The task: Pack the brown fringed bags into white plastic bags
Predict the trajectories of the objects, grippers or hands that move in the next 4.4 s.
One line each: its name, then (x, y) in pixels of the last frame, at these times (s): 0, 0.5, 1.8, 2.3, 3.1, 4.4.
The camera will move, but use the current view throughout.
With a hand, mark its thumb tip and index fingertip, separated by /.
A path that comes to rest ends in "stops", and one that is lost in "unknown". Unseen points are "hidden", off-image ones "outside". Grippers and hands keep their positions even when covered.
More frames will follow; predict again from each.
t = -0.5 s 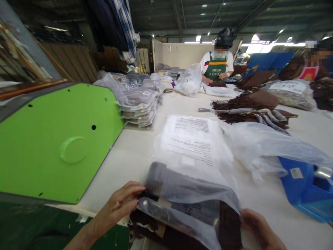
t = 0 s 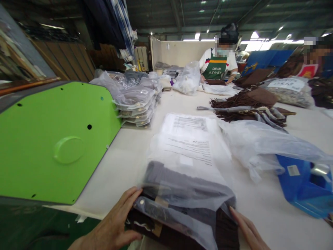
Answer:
brown fringed bag: (183, 207) (188, 197) (192, 172) (192, 172) (193, 173) (179, 169)
translucent white plastic bag with printed text: (188, 168) (191, 164) (193, 158) (192, 158) (193, 157) (180, 154)
left hand: (131, 227)/(140, 191) (147, 200)/(144, 178) (160, 177)/(163, 175) (146, 186)/(158, 182) (162, 187)/(171, 176) (153, 189)/(161, 181)

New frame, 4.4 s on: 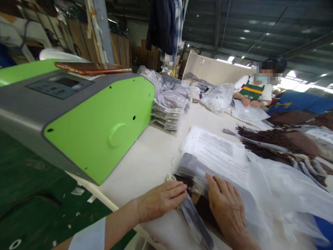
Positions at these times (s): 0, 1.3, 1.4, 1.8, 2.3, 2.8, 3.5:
brown fringed bag: (211, 193) (216, 189) (214, 188) (218, 190) (221, 198) (221, 198) (225, 198)
translucent white plastic bag with printed text: (216, 177) (216, 174) (215, 175) (220, 175) (224, 184) (223, 184) (228, 185)
left hand: (179, 203)/(187, 197) (188, 205)/(192, 196) (188, 205)/(193, 197) (188, 206)/(192, 200) (188, 203)/(195, 198) (190, 202)/(199, 197) (212, 210)/(214, 204)
right hand: (215, 189)/(206, 176) (176, 177)/(175, 170) (178, 175)/(175, 171) (177, 173)/(173, 175) (174, 185)/(170, 186) outside/(272, 244) outside/(274, 249)

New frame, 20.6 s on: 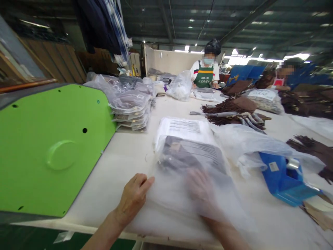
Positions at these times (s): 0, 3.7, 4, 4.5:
left hand: (144, 182)/(154, 179) (143, 182)/(160, 179) (140, 188)/(158, 176) (143, 171)/(159, 168)
right hand: (192, 185)/(183, 177) (239, 233)/(222, 211) (242, 233)/(232, 204) (243, 216)/(231, 198)

